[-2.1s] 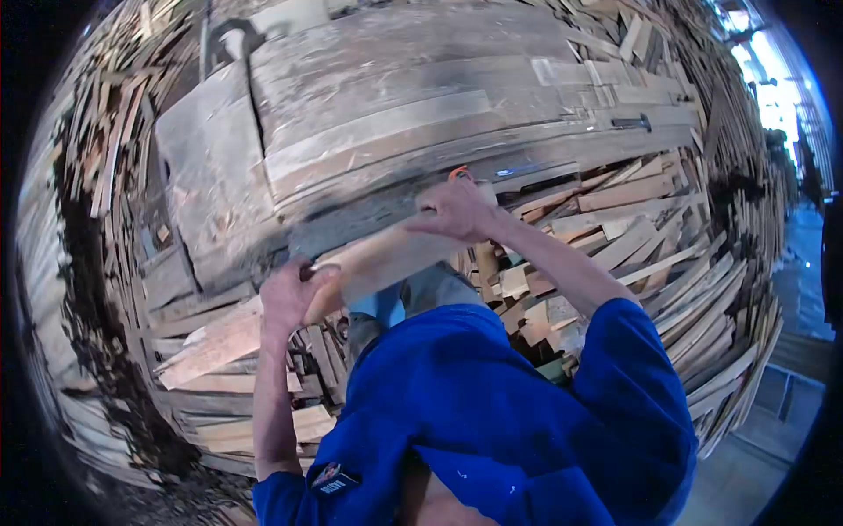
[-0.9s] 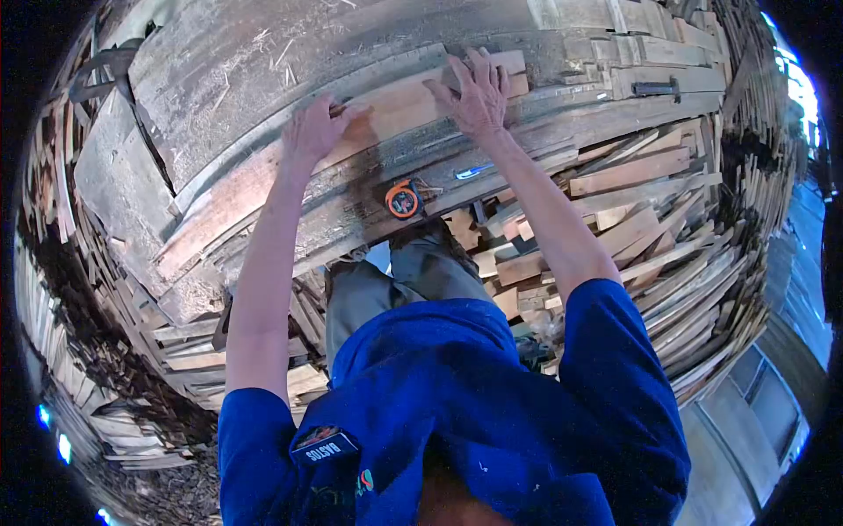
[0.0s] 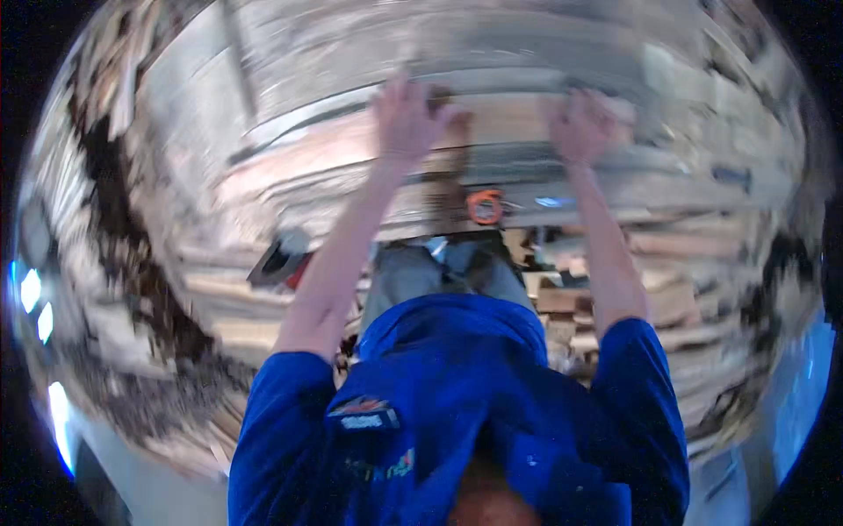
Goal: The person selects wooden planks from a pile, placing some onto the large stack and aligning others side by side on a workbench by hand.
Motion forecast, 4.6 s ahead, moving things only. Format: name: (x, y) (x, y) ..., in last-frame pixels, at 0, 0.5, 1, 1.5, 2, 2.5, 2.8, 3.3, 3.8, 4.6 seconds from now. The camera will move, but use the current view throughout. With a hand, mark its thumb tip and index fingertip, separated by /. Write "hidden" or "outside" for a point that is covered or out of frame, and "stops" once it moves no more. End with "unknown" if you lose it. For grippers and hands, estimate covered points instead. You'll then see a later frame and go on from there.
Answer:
light reddish wooden plank: (428, 122) (386, 128) (379, 133) (369, 128) (380, 124) (406, 110) (403, 121) (391, 129) (377, 132) (415, 123)
small wooden offcut: hidden hidden hidden hidden hidden hidden hidden (247, 176) (247, 176) (240, 199)
left hand: (452, 111)/(427, 88) (399, 161)/(368, 137) (397, 163)/(366, 143) (404, 168)/(372, 147) (406, 172)/(374, 151) (408, 170)/(378, 150) (407, 171)/(377, 152) (399, 167)/(369, 147) (373, 167)/(348, 146) (239, 219)/(226, 220)
right hand: (550, 103)/(574, 93) (528, 111)/(548, 86) (515, 107)/(540, 88) (513, 106)/(543, 88) (518, 101)/(548, 85) (528, 84)/(556, 63) (526, 92)/(557, 70) (514, 103)/(541, 86) (536, 101)/(548, 86) (533, 102)/(557, 89)

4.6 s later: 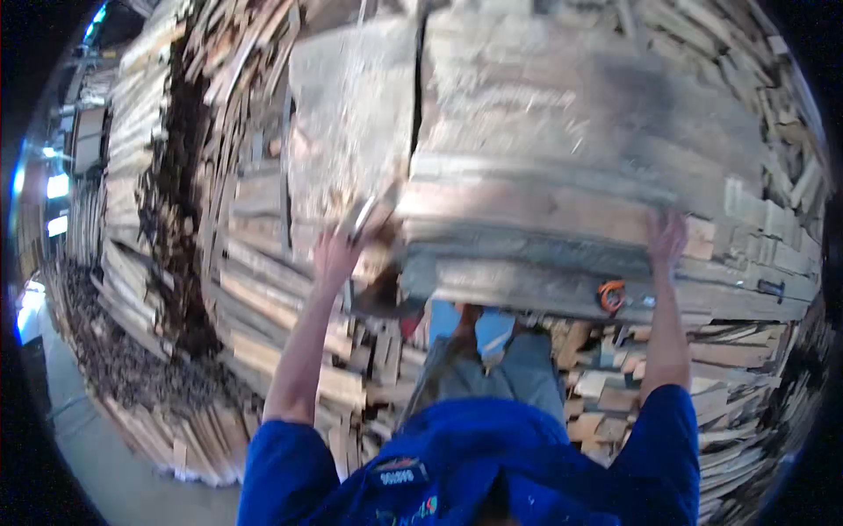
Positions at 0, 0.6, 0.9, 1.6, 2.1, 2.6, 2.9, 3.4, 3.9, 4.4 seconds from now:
light reddish wooden plank: (553, 210) (587, 212) (610, 233) (675, 337) (662, 336) (696, 339) hidden hidden hidden hidden
left hand: (366, 235)/(347, 231) outside (773, 221)/(753, 175) (610, 308)/(601, 301) (601, 314)/(593, 307) (562, 318)/(556, 311) (613, 321)/(602, 311) (563, 336)/(557, 329) (399, 368)/(408, 369) (363, 303)/(368, 303)
right hand: (653, 215)/(671, 208) (653, 224)/(667, 208) (664, 251)/(670, 238) (640, 407)/(624, 405) (606, 420)/(595, 415) (631, 404)/(611, 393) unknown

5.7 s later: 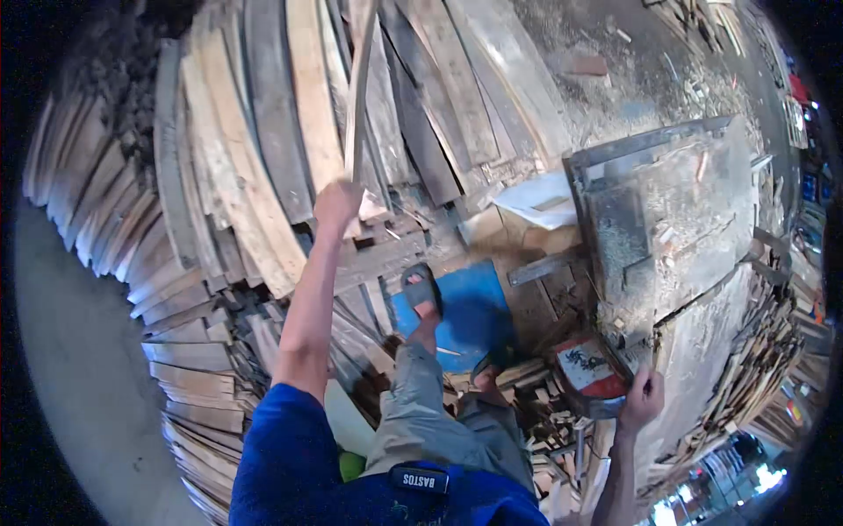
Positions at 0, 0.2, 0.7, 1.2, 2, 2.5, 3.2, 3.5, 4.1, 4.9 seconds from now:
weathered grey and tan plank: (361, 79) (310, 156) (507, 459) (524, 504) outside (694, 496) (685, 458) (685, 457) (690, 453) (689, 451)
left hand: (362, 187)/(349, 194) (335, 299)/(327, 300) (488, 447)/(484, 432) (499, 452)/(482, 442) (556, 449)/(570, 427) (672, 482)/(667, 467) (677, 409)/(679, 392) (673, 406)/(672, 387) (671, 403)/(672, 386) (665, 402)/(686, 388)
right hand: (648, 370)/(643, 374) (646, 367)/(644, 370) (497, 366)/(519, 345) (505, 403)/(489, 392) (589, 518)/(618, 487) (681, 457)/(669, 453) (659, 435)/(655, 433) (651, 438)/(658, 436) (642, 440)/(657, 437) (649, 436)/(666, 433)

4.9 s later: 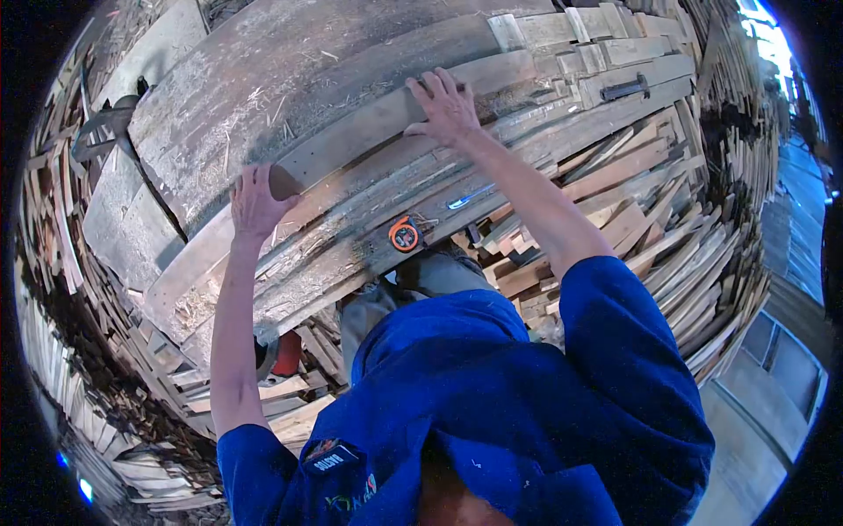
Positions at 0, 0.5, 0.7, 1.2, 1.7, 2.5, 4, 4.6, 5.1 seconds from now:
weathered grey and tan plank: (327, 149) (322, 159) (343, 147) (356, 183) (366, 166) (407, 147) (417, 141) (396, 151) (405, 147)
left hand: (292, 202)/(267, 166) (302, 201)/(274, 166) (306, 199)/(278, 164) (297, 227)/(286, 216) (304, 188)/(284, 197) (311, 183)/(293, 194) (320, 182)/(300, 190) (323, 199)/(289, 185) (327, 196)/(292, 183)
right hand: (410, 129)/(410, 80) (416, 131)/(412, 85) (419, 134)/(418, 88) (424, 155)/(430, 134) (409, 125)/(428, 107) (450, 112)/(467, 100) (468, 101)/(477, 107) (461, 91)/(469, 97) (464, 91)/(472, 96)

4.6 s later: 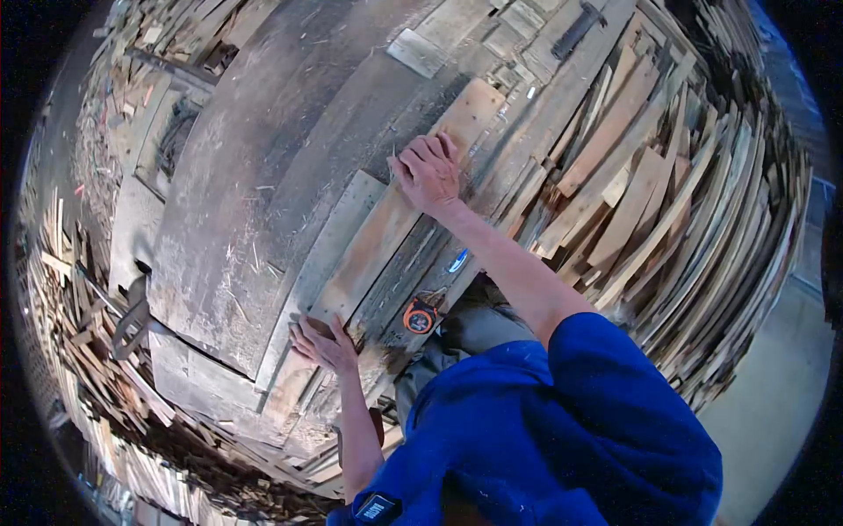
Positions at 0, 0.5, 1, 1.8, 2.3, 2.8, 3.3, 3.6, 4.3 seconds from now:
weathered grey and tan plank: (369, 252) (375, 244) (377, 243) (376, 244) (362, 259) (340, 300) (326, 308) stops
right hand: (394, 163)/(405, 164) (397, 160)/(408, 161) (411, 183)/(421, 176) (409, 173)/(415, 172) (402, 167)/(406, 161) (391, 174)/(404, 154) (387, 177)/(396, 162) (394, 175)/(402, 158) (398, 181)/(409, 153)

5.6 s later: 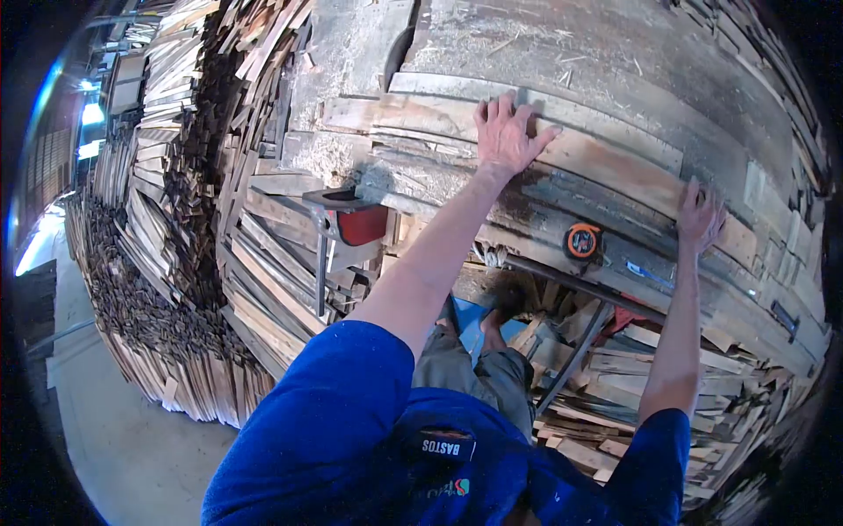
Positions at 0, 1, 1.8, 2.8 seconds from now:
weathered grey and tan plank: (560, 145) (563, 159) (601, 160) (569, 162)
left hand: (559, 135)/(534, 109) (330, 114)/(329, 112) unknown
right hand: (693, 183)/(703, 187) (696, 177)/(705, 184) (696, 178)/(708, 186) (677, 183)/(677, 173)

